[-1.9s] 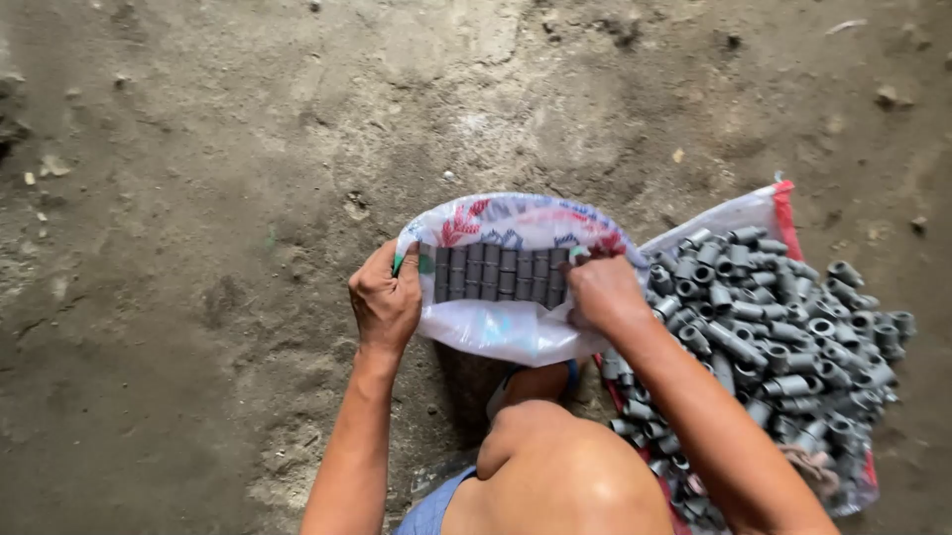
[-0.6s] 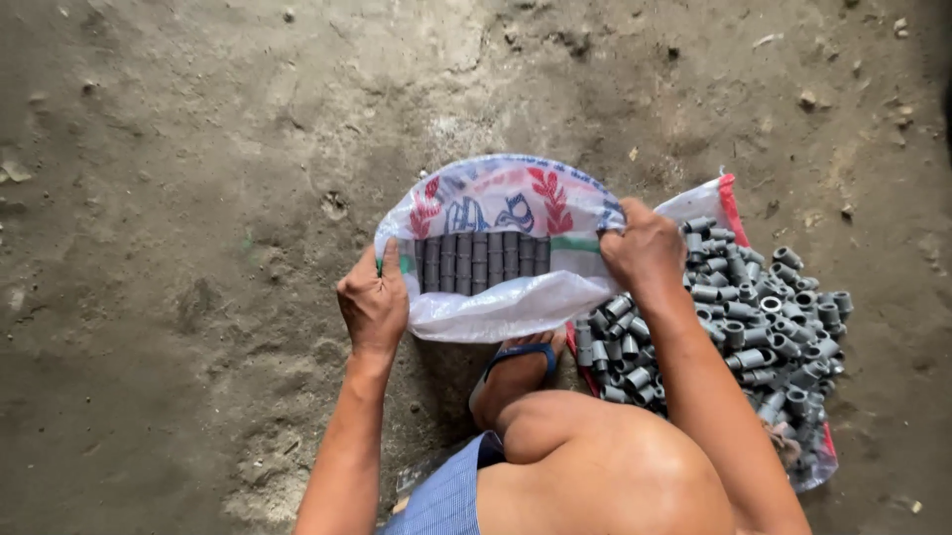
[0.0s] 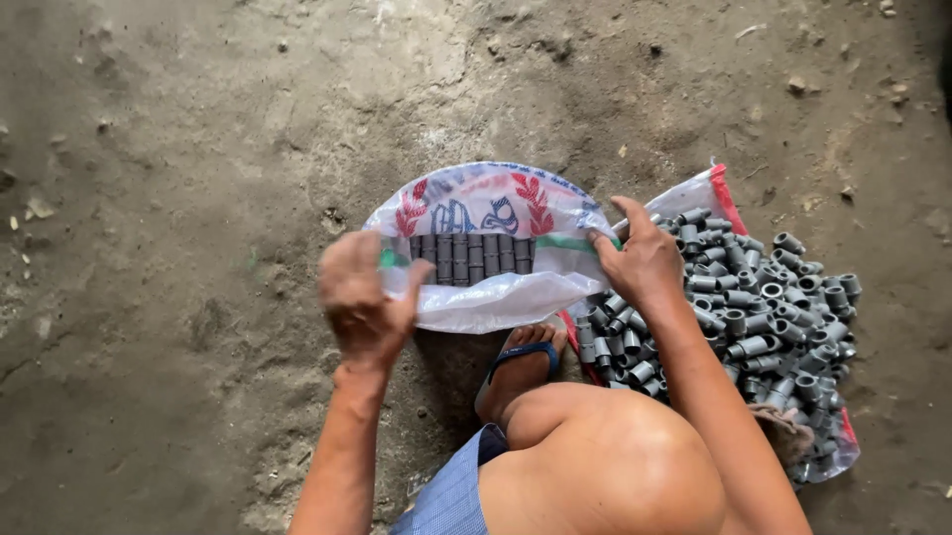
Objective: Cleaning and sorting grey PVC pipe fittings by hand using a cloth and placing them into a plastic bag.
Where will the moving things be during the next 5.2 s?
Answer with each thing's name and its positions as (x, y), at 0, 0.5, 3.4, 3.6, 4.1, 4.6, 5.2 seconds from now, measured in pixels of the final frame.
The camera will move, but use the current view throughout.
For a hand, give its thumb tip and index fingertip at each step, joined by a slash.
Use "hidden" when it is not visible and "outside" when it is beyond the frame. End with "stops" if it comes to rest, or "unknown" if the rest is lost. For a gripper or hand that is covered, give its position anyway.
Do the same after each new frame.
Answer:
white printed plastic bag: (488, 248) (492, 293) (526, 300) stops
brown cloth: (784, 432) (784, 432) (766, 446) (750, 441) outside outside outside
left hand: (427, 265)/(379, 231) (503, 377)/(476, 374) outside outside (725, 419)/(719, 413) (671, 318)/(692, 301) (811, 344)/(800, 343)
right hand: (593, 239)/(611, 203) (691, 319)/(717, 275) (745, 455)/(747, 449) (732, 452)/(748, 436) outside outside outside

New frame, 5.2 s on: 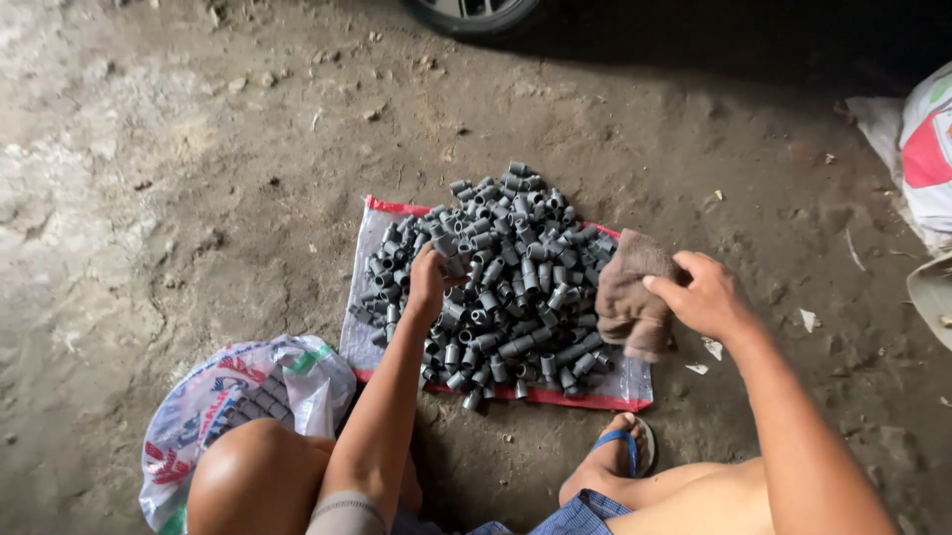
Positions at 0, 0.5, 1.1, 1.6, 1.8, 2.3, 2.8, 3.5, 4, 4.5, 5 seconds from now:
brown cloth: (635, 294) (563, 248) (546, 303) (512, 319) (515, 315) (544, 324) (569, 315) (551, 324) (526, 292) (532, 310) (584, 321)
stack of joined grey PVC fittings: (448, 256) (540, 238) (534, 241) (518, 236) (511, 232) (498, 187) (579, 230) (549, 255) (517, 198) (523, 209) (452, 188)
left hand: (446, 250)/(452, 253) (541, 205)/(553, 225) (530, 243)/(540, 266) (504, 192)/(516, 224) (488, 184)/(516, 210) (506, 175)/(511, 197) (574, 270)/(562, 231) (546, 232)/(557, 213) (540, 195)/(535, 207) (540, 214)/(537, 222) (470, 164)/(460, 210)
right hand: (653, 284)/(668, 280) (578, 241)/(571, 197) (533, 256)/(534, 216) (517, 259)/(513, 229) (511, 268)/(509, 240) (531, 251)/(537, 239) (596, 215)/(594, 228) (549, 244)/(541, 249) (538, 239)/(540, 235) (537, 261)/(562, 271) (582, 299)/(593, 296)

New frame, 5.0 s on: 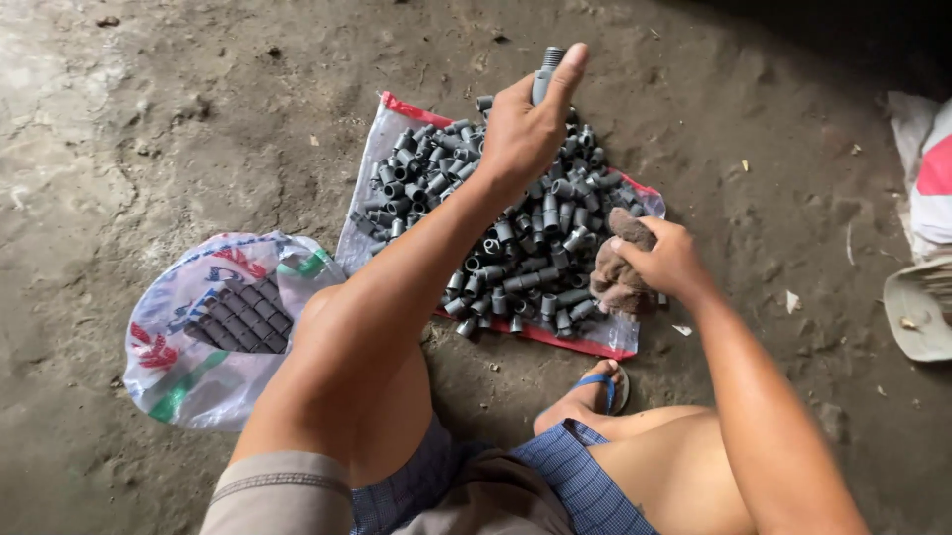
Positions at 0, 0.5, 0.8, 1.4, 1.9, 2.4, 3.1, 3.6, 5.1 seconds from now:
brown cloth: (622, 265) (578, 261) (575, 270) (575, 270) (575, 270) (575, 270) (599, 264) (641, 220) (621, 215)
stack of joined grey PVC fittings: (546, 82) (525, 79) (515, 71) (455, 82) (534, 156) (560, 136) (529, 115) (639, 161) (591, 152)
left hand: (580, 55)/(545, 113) (545, 59)/(549, 77) (506, 32)/(514, 87) (469, 62)/(474, 94) (558, 159)/(542, 165) (598, 131)/(576, 159) (560, 114)/(551, 133) (662, 174)/(661, 174) (623, 173)/(609, 162)
right hand: (619, 242)/(629, 241) (577, 245)/(583, 216) (523, 211)/(521, 185) (488, 209)/(493, 189) (623, 158)/(602, 160) (597, 220)/(605, 193) (615, 237)/(617, 225) (688, 157)/(681, 139) (644, 166)/(648, 141)

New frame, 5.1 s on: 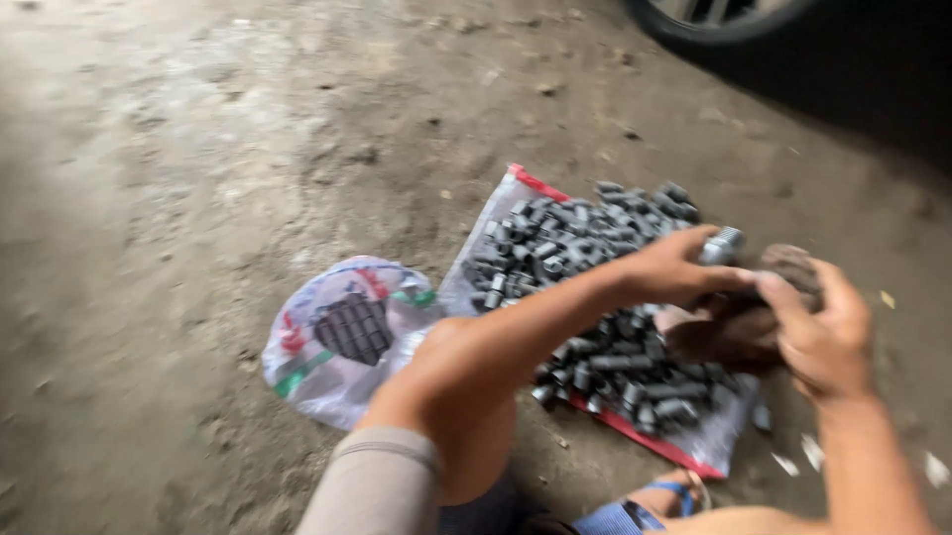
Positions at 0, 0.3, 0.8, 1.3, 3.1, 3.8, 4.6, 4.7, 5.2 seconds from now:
brown cloth: (744, 317) (758, 327) (769, 313) (741, 328) (744, 352) (727, 367) (735, 367) (729, 367) (749, 370)
stack of joined grey PVC fittings: (718, 253) (713, 280) (718, 262) (706, 261) hidden hidden (694, 313) (689, 314) (683, 262)
grey PVC fitting: hidden (758, 290) (768, 272) (772, 267) hidden hidden hidden hidden hidden
left hand: (751, 278)/(735, 265) (735, 323)/(705, 281) (746, 287)/(720, 270) (725, 223)/(726, 258) unknown
right hand: (772, 276)/(780, 254) (795, 263)/(794, 262) (801, 268)/(808, 267) (752, 281)/(767, 258) (735, 311)/(751, 296) (727, 321)/(725, 307) (731, 320)/(749, 307) (725, 318)/(741, 310) (730, 333)/(750, 322)

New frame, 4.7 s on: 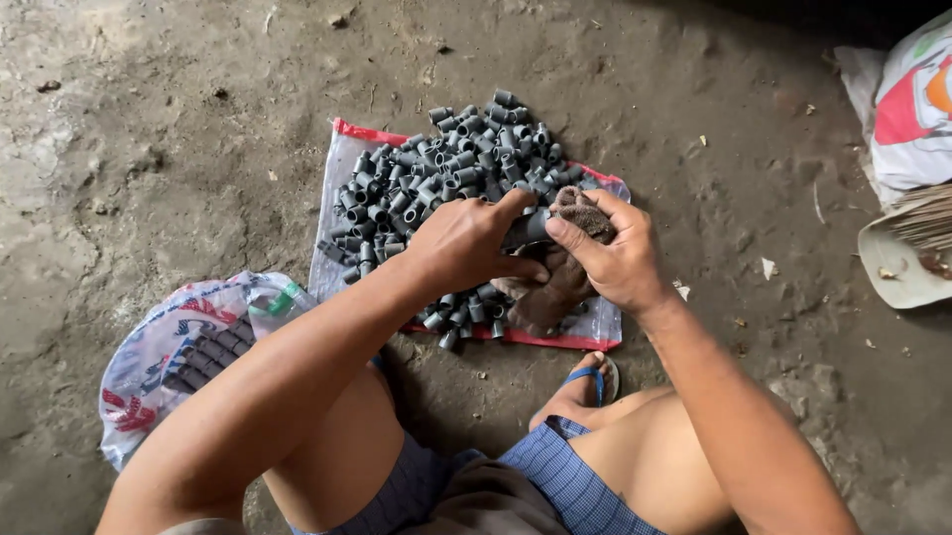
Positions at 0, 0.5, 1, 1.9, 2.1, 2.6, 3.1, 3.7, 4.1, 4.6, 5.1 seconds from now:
brown cloth: (559, 270) (590, 257) (505, 267) (483, 249) (481, 285) (555, 306) (558, 280) (547, 286) (551, 277) (582, 258) (562, 276)
stack of joined grey PVC fittings: (515, 230) (499, 178) (423, 121) (453, 134) (472, 146) (503, 171) (510, 174) (485, 169) (495, 182) (492, 210) (512, 211)
grey PVC fitting: hidden hidden hidden (525, 144) (508, 156) (534, 177) (559, 198) (542, 196) (567, 181) (600, 160) (547, 182)
left hand: (540, 280)/(530, 208) (499, 189)/(483, 200) (430, 119)/(440, 159) (506, 163)/(474, 152) (531, 172)/(497, 166) (532, 194)/(524, 204) (545, 194)/(536, 206) (526, 191)/(511, 192) (522, 212)/(508, 204) (473, 150)/(527, 204) (527, 200)/(538, 204)
right hand: (543, 224)/(556, 211) (570, 228)/(585, 210) (482, 240)/(512, 238) (521, 173)/(522, 185) (509, 175)/(504, 190) (561, 190)/(537, 161) (539, 204)/(539, 178) (522, 199)/(525, 188) (528, 235)/(534, 206) (592, 167)/(596, 157) (540, 195)/(547, 179)

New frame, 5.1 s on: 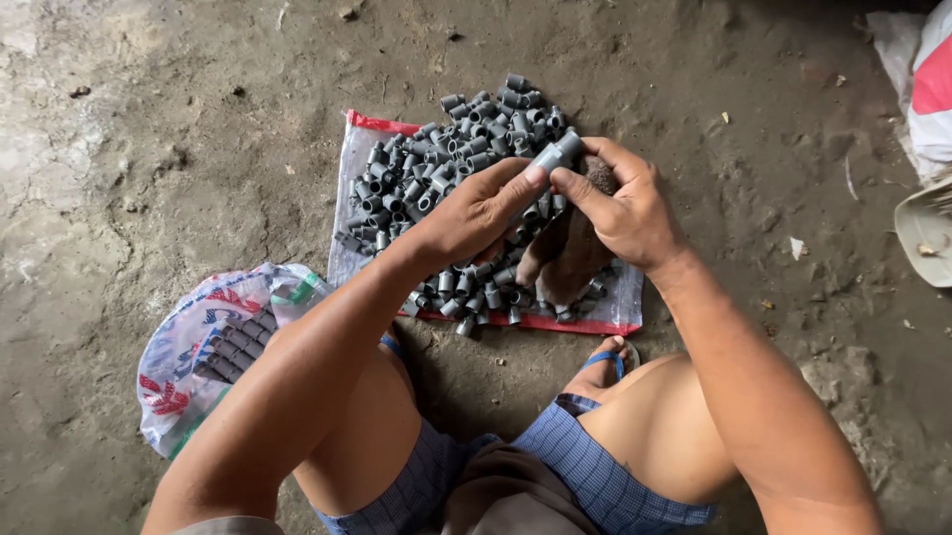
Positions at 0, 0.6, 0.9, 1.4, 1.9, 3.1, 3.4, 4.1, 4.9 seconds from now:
brown cloth: (573, 241) (616, 236) (614, 268) (585, 284) stops
stack of joined grey PVC fittings: (524, 186) (470, 118) (439, 121) (444, 126) (471, 141) (558, 188) (562, 193) (554, 195) (572, 155)
grey PVC fitting: hidden hidden hidden (562, 224) (566, 198) (608, 143) (613, 151) (601, 152) (606, 126)
left hand: (538, 172)/(550, 179) (471, 125)/(479, 144) (443, 127)/(438, 156) (443, 144)/(443, 156) (464, 151)/(464, 156) (561, 192)/(590, 175) (558, 198)/(596, 182) (555, 193)/(588, 181) (549, 185)/(562, 128)
right hand: (551, 167)/(558, 150) (587, 196)/(587, 188) (594, 231)/(596, 225) (554, 229)/(571, 210) (580, 192)/(586, 195) (600, 161)/(615, 112) (618, 171)/(628, 115) (613, 166)/(608, 114) (574, 179)/(627, 78)

